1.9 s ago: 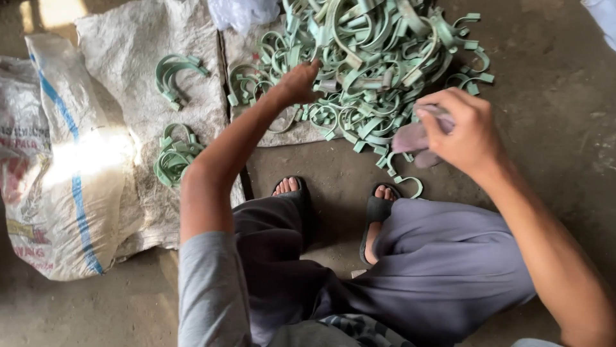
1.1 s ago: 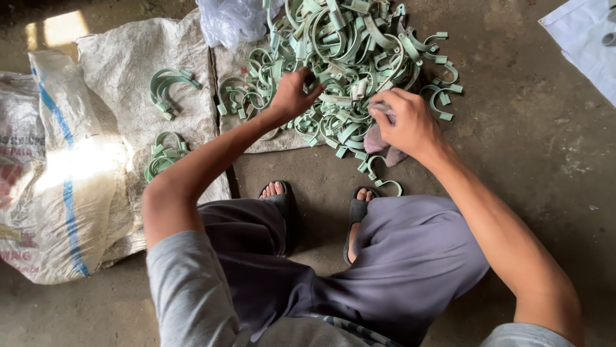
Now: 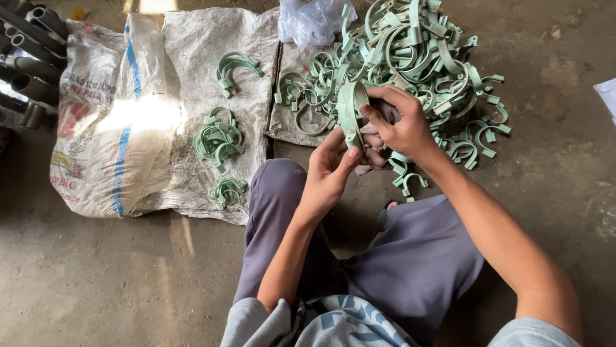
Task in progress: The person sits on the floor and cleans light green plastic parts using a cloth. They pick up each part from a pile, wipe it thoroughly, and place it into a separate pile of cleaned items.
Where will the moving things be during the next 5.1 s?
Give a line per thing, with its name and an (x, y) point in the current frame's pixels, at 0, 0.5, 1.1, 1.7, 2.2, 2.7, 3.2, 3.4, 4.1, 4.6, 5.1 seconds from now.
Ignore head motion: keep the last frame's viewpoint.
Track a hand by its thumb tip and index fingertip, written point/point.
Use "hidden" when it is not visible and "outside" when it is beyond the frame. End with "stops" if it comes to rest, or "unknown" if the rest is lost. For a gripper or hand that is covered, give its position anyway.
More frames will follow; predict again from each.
light green C-shaped plastic clamp: (349, 111) (338, 121) (347, 124) (361, 128) (365, 139) (370, 138) (374, 147) (364, 150) (351, 119) (332, 115) (321, 118)
mauve cleaning cloth: (375, 143) (361, 151) (363, 157) (368, 159) (378, 170) (378, 162) (383, 167) (387, 161) (368, 162) (350, 158) (342, 146)
left hand: (357, 148)/(363, 125) (338, 155)/(343, 128) (346, 162)/(346, 135) (355, 170)/(355, 141) (359, 176)/(361, 146) (361, 179)/(360, 150) (361, 184)/(364, 152) (347, 188)/(356, 159) (350, 172)/(343, 134) (325, 142)/(337, 146) (320, 144)/(323, 148)
right hand: (363, 109)/(364, 100) (351, 146)/(348, 134) (343, 161)/(347, 157) (363, 155)/(357, 154) (381, 131)/(382, 141) (381, 145)/(377, 152) (385, 127)/(386, 131) (383, 129)/(377, 115) (357, 109)/(358, 133) (346, 113)/(338, 103) (328, 130)/(325, 124)

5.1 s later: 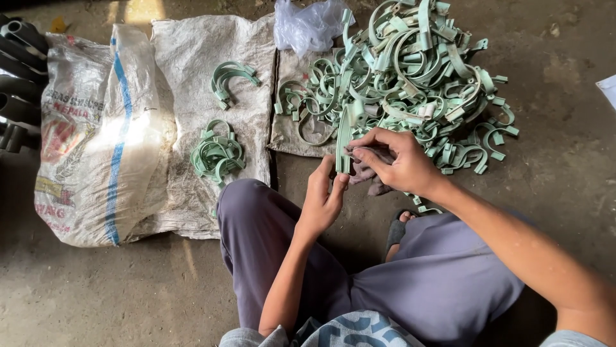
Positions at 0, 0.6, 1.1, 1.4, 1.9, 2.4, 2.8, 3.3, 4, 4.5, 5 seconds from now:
light green C-shaped plastic clamp: (344, 140) (350, 132) (356, 136) (357, 135) (358, 136) (356, 147) (349, 147) (352, 149) (355, 163) (357, 162) (343, 163)
mauve cleaning cloth: (371, 172) (373, 166) (373, 187) (372, 165) (376, 177) (370, 158) (364, 193) (370, 174) (379, 182) (387, 166) (405, 145)
left hand: (344, 169)/(345, 172) (346, 169)/(351, 163) (355, 174)/(355, 166) (349, 173)/(352, 169) (349, 170)/(355, 172) (349, 170)/(356, 180) (351, 187)/(333, 169) (338, 172)/(347, 179) (354, 177)/(352, 176) (355, 180)/(352, 178) (344, 178)/(344, 173)
right hand: (355, 155)/(350, 148) (352, 161)/(348, 157) (358, 160)/(365, 163) (361, 151)/(359, 150) (358, 150)/(361, 149) (364, 137)/(370, 143) (354, 144)/(351, 141) (350, 162)/(351, 165) (369, 138)/(363, 137) (377, 128)/(379, 135) (407, 111)/(410, 110)

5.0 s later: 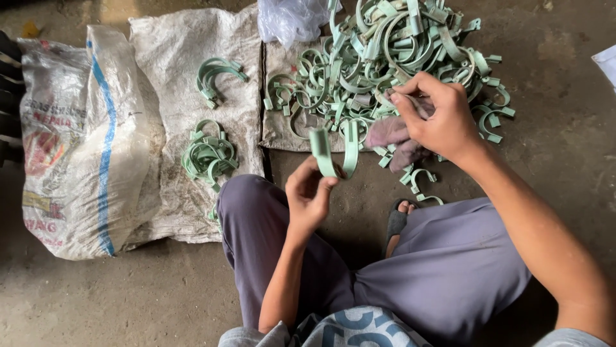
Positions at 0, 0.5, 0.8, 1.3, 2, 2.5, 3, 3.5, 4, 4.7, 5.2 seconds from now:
light green C-shaped plastic clamp: (334, 160) (335, 142) (344, 137) (329, 126) (329, 126) (325, 126) (319, 126) (340, 132) (342, 132) (356, 131) (354, 138)
mauve cleaning cloth: (398, 137) (352, 183) (364, 186) (370, 170) (363, 165) (347, 166) (339, 175) (361, 173) (366, 156) (375, 179) (376, 183)
left hand: (336, 176)/(336, 170) (310, 155)/(324, 140) (360, 177)/(350, 158) (339, 167)/(336, 146) (331, 161)/(331, 142) (336, 164)/(333, 144) (324, 159)/(324, 141) (351, 172)/(343, 154) (348, 176)/(339, 157) (355, 177)/(347, 157) (370, 182)/(358, 162)
right hand: (398, 101)/(401, 100) (349, 164)/(351, 167) (350, 148)/(354, 159) (370, 135)/(361, 114) (348, 157)/(342, 137) (345, 161)/(336, 151) (341, 166)/(334, 158) (353, 153)/(342, 154) (368, 155)/(359, 153) (358, 168)/(350, 169) (363, 145)/(355, 137)

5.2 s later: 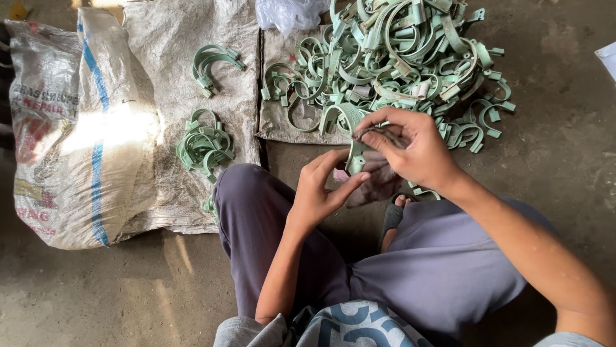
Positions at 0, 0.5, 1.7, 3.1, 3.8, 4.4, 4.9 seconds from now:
light green C-shaped plastic clamp: (352, 130) (344, 137) (314, 129) (310, 126) (358, 136) (361, 151) (357, 146)
mauve cleaning cloth: (373, 176) (371, 168) (353, 169) (349, 177) (367, 181) (380, 169) (380, 169)
left hand: (367, 175)/(356, 155) (354, 169)/(369, 164) (346, 158)/(349, 139) (336, 155)/(342, 135) (361, 173)/(363, 158) (355, 172)/(361, 154) (350, 172)/(355, 153)
right hand: (361, 137)/(354, 128) (358, 125)/(354, 121) (352, 159)/(346, 153) (356, 162)/(346, 158) (355, 149)/(352, 145) (363, 133)/(371, 140) (369, 128)/(377, 138)

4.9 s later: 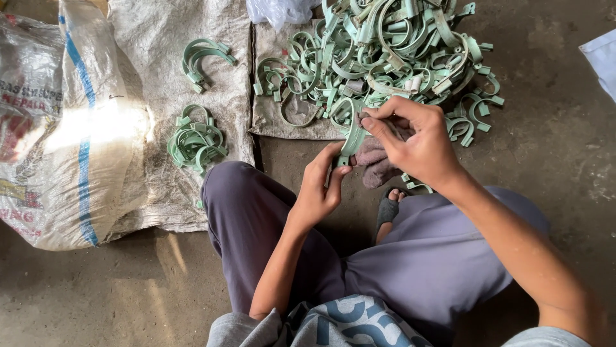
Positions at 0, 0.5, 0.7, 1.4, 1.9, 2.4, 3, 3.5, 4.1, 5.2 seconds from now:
light green C-shaped plastic clamp: (353, 137) (344, 132) (349, 141) (346, 141) (344, 129) (345, 148) (340, 147) (329, 140) (318, 142) (312, 139)
mauve cleaning cloth: (377, 159) (357, 175) (366, 155) (358, 159) (375, 179) (380, 149) (372, 151) (370, 178) (369, 149) (355, 159)
left hand: (347, 163)/(352, 143) (338, 154)/(343, 149) (341, 158)/(348, 159) (333, 158)/(342, 157) (346, 163)/(349, 158) (345, 161)/(345, 165) (342, 159)/(344, 161) (348, 156)/(348, 146) (329, 151)/(337, 150) (321, 151)/(330, 148)
right hand: (365, 117)/(374, 128) (348, 141)/(351, 150) (358, 130)/(362, 142) (355, 126)/(362, 139) (355, 129)/(355, 126) (353, 135)/(357, 143) (390, 107)/(385, 102) (368, 123)/(363, 117) (361, 122)/(361, 116) (350, 138)/(344, 136)

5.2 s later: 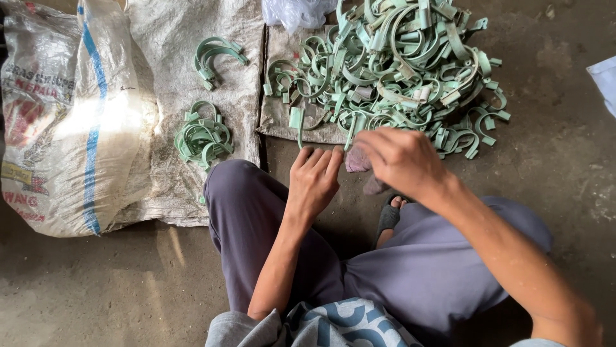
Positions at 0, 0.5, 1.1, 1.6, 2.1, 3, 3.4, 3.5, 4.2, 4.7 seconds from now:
light green C-shaped plastic clamp: (322, 143) (351, 157) (351, 148) (330, 146) (329, 147) (360, 160) (351, 162) (348, 159) (356, 150) (341, 156)
mauve cleaning cloth: (364, 165) (388, 156) (381, 155) (369, 179) (409, 139) (412, 128) (360, 156) (365, 149) (370, 149) (398, 160)
left hand: (330, 155)/(340, 153) (333, 157)/(342, 162) (341, 160)/(351, 166) (345, 161)/(349, 159) (339, 163)/(348, 162) (366, 185)/(366, 182) (352, 185)/(363, 190) (347, 186)/(362, 189) (340, 164)/(347, 133) (331, 158)/(339, 156)
right hand: (360, 144)/(353, 141) (378, 126)/(378, 123) (385, 111)/(385, 109) (370, 134)/(365, 132) (368, 142)/(367, 138) (370, 136)/(368, 131) (371, 131)/(369, 124) (379, 118)/(380, 111) (380, 109)/(382, 103) (382, 126)/(377, 123)

